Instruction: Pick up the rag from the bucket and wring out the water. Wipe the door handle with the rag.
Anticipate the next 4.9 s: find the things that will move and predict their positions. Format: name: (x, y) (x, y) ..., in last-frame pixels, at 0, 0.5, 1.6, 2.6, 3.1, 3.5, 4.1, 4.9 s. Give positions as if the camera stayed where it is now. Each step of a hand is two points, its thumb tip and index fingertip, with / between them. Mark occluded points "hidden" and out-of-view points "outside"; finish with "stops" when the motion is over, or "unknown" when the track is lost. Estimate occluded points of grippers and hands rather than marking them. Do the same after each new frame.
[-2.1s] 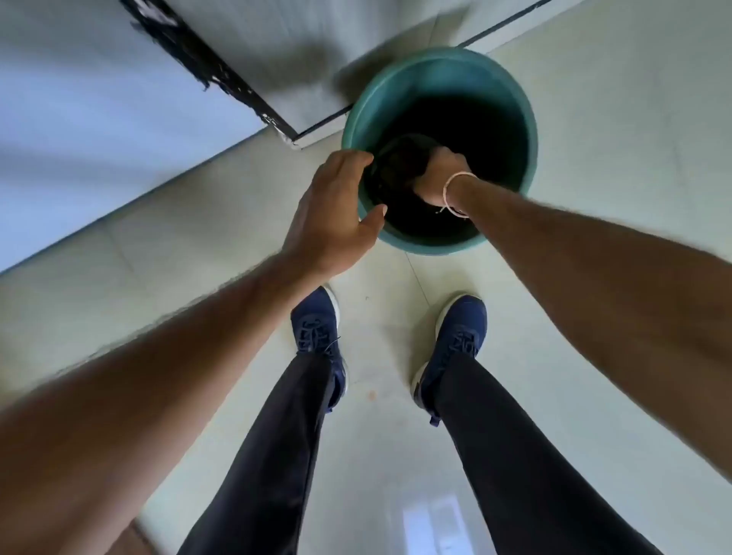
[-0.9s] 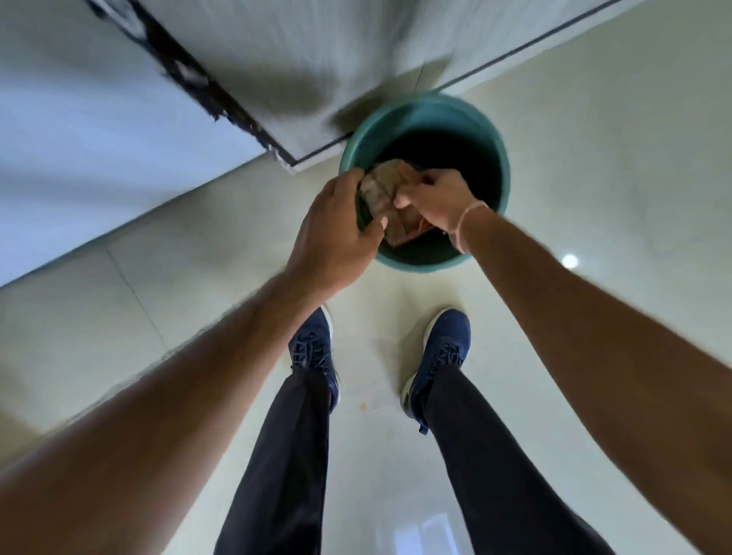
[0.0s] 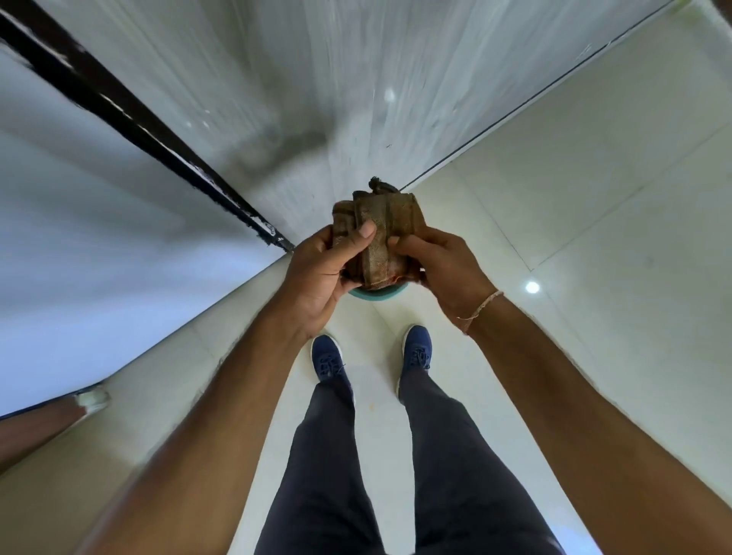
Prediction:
brown striped rag: (381, 237) (404, 296) outside hidden hidden hidden hidden hidden
left hand: (373, 231)/(376, 224) (374, 234)/(386, 228) (200, 428)/(207, 427) outside outside outside unknown
right hand: (390, 242)/(389, 239) (397, 230)/(386, 230) (206, 384)/(213, 395) outside outside outside unknown

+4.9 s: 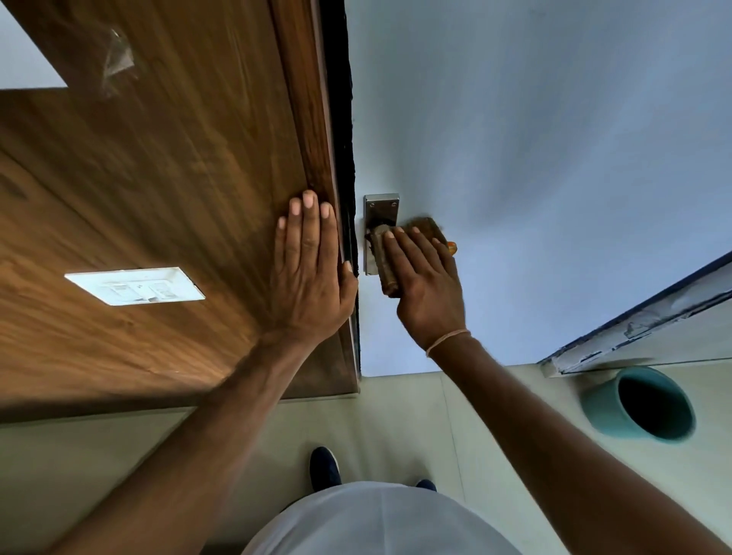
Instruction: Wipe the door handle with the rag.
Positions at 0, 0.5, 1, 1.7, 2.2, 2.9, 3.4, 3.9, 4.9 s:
brown striped rag: (403, 252) (390, 250) (388, 250) (432, 258) (430, 258) (392, 257) (400, 256) (438, 259) (449, 281)
right hand: (406, 274)/(397, 230) (394, 275)/(385, 234) (392, 274)/(385, 235) (438, 290)/(436, 240) (429, 289)/(430, 240) (403, 277)/(378, 255) (407, 270)/(377, 259) (454, 270)/(418, 262) (481, 307)/(454, 266)

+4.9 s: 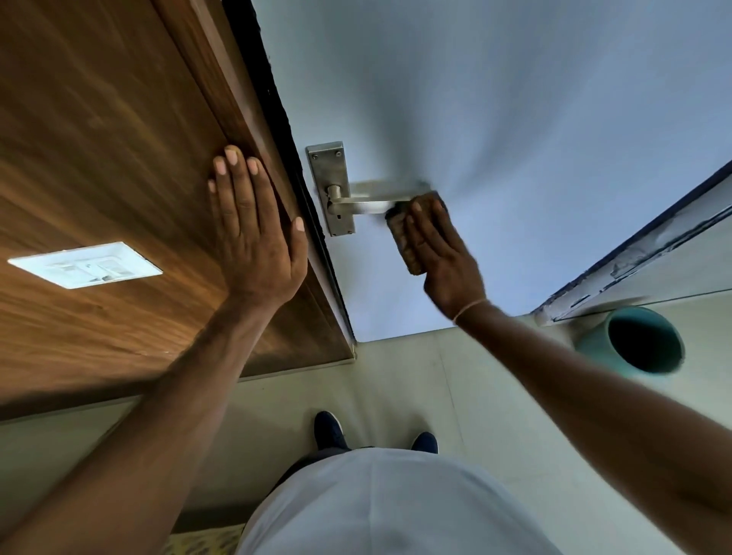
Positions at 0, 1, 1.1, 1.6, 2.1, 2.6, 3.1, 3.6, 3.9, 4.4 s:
brown striped rag: (409, 233) (387, 211) (372, 209) (375, 205) (388, 199) (399, 198) (419, 192) (396, 198) (343, 202) (346, 215)
right hand: (444, 257)/(413, 216) (362, 212)/(371, 202) (345, 217)/(353, 203) (341, 237)/(340, 208) (362, 236)/(370, 201) (378, 225)/(382, 198) (405, 212)/(406, 190) (413, 214)/(399, 185) (365, 209)/(357, 192) (381, 215)/(350, 186)

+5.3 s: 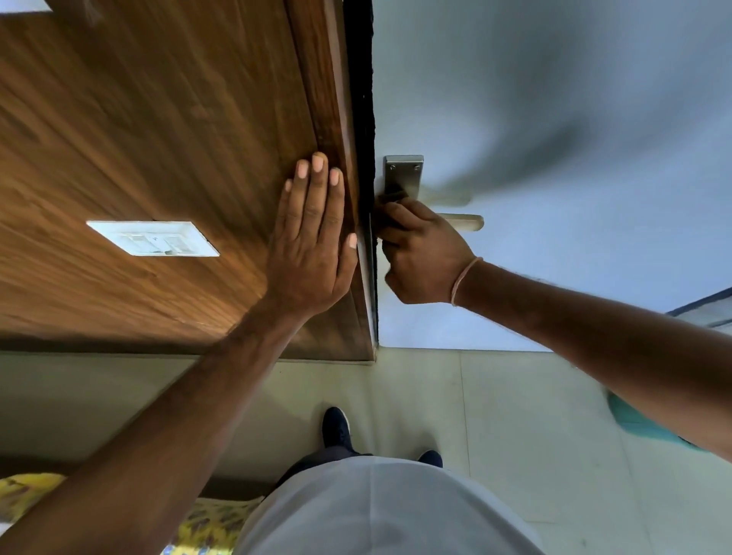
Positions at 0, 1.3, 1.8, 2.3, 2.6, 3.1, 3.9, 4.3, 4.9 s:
brown striped rag: (387, 211) (396, 227) (414, 228) (424, 225) (390, 221) (397, 221) (464, 262) (438, 245) (427, 239)
left hand: (345, 227)/(324, 171) (353, 227)/(327, 172) (352, 229)/(324, 175) (356, 224)/(326, 171) stops
right hand: (389, 248)/(391, 237) (409, 219)/(419, 206) (428, 223)/(437, 216) (445, 227)/(450, 206) (404, 229)/(416, 205) (426, 229)/(422, 214) (466, 263)/(483, 271) (441, 242)/(453, 243) (429, 231)/(439, 236)

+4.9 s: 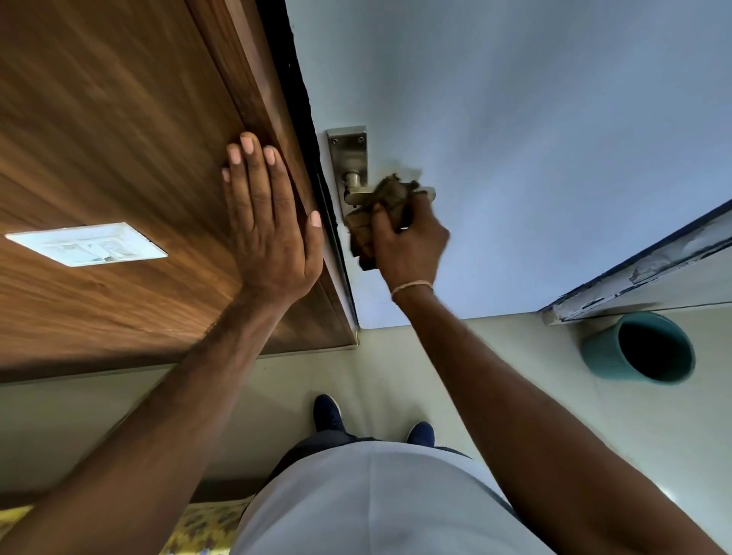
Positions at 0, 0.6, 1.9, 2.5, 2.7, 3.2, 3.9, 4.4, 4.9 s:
brown striped rag: (380, 214) (353, 189) (376, 190) (367, 180) (337, 179) (394, 191) (363, 211) (436, 198) (340, 189)
right hand: (380, 205)/(391, 209) (365, 206)/(364, 175) (377, 213)/(385, 176) (366, 212)/(362, 175) (343, 199)/(329, 177) (413, 200)/(406, 171) (357, 228)/(349, 214) (446, 203)/(446, 170) (346, 208)/(343, 181)

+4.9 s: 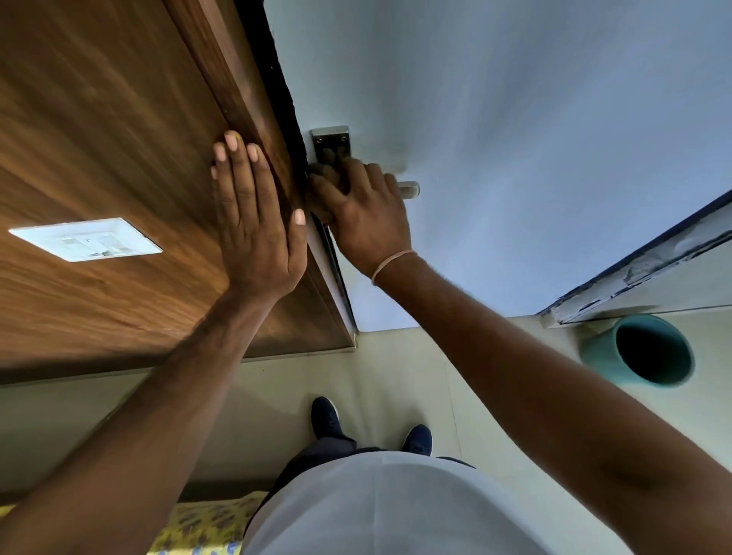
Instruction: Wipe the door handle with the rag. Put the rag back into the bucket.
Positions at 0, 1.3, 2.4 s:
brown striped rag: (324, 185) (491, 233) outside
left hand: (289, 203)/(243, 150) (448, 197)/(452, 183) outside
right hand: (329, 204)/(327, 178) (546, 214)/(489, 201) outside

